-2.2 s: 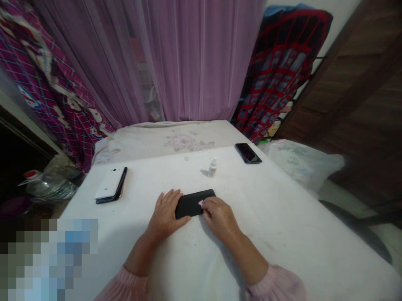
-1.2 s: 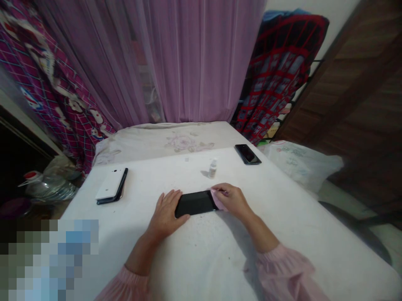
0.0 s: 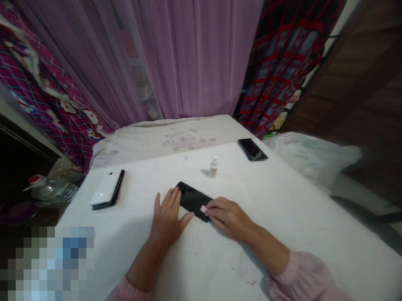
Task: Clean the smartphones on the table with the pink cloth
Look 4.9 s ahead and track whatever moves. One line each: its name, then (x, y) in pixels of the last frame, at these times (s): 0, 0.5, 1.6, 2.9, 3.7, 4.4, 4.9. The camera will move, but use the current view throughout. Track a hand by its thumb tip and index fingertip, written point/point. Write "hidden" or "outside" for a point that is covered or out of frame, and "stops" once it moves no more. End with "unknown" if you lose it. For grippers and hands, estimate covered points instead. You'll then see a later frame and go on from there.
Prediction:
black smartphone: (194, 201) (192, 189) (186, 177) stops
small pink cloth: (203, 209) (202, 195) (195, 184) (197, 183) (194, 186) (199, 182) (194, 185)
left hand: (189, 211)/(183, 192) (193, 196)/(182, 179) (189, 195)/(185, 179) stops
right hand: (210, 215)/(201, 217) (207, 199)/(200, 198) (201, 187)/(195, 186) (201, 186)/(195, 184) (199, 188)/(193, 188) (203, 184)/(197, 183) (199, 187)/(193, 188)

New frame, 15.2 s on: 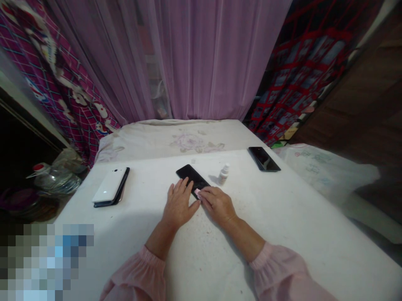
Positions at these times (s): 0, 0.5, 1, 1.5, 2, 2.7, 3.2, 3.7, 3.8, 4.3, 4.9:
small pink cloth: (198, 192) (204, 187) (205, 186) (205, 190) (204, 189) (204, 189) (200, 193) (197, 195) (197, 195) (203, 193) (204, 194)
right hand: (201, 196)/(196, 194) (206, 191)/(202, 188) (207, 189)/(204, 186) (209, 192)/(203, 191) (209, 190)/(202, 190) (207, 190)/(202, 189) (204, 194)/(200, 195) (202, 196)/(196, 197) (200, 197)/(194, 199) (207, 194)/(202, 195) (207, 194)/(204, 197)

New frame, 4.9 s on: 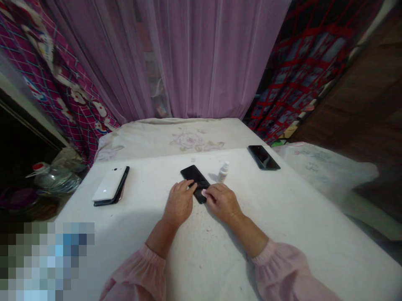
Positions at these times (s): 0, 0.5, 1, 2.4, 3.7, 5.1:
black smartphone: (196, 183) (196, 183) (196, 183) (196, 183) (197, 183) (199, 198)
small pink cloth: (204, 192) (194, 196) (200, 192) (201, 191) (209, 186) (220, 194)
left hand: (188, 195)/(198, 185) (188, 195)/(198, 185) (188, 196)/(198, 185) (188, 195)/(198, 185) (187, 191)/(193, 181) (191, 212)/(188, 191)
right hand: (207, 193)/(204, 195) (197, 198)/(192, 200) (203, 194)/(199, 195) (203, 193)/(199, 193) (210, 188)/(207, 188) (224, 194)/(218, 193)

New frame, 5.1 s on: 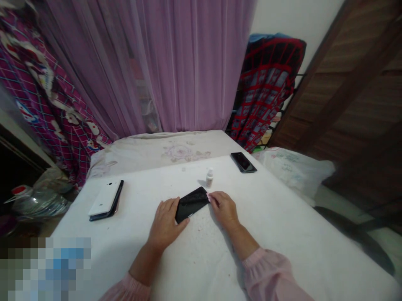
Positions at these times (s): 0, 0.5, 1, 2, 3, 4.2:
small pink cloth: (209, 197) (193, 206) (195, 205) (203, 201) (196, 206) (193, 213)
right hand: (212, 197)/(208, 197) (195, 208)/(191, 209) (199, 207)/(193, 206) (206, 201)/(203, 199) (199, 207)/(196, 206) (197, 212)/(193, 213)

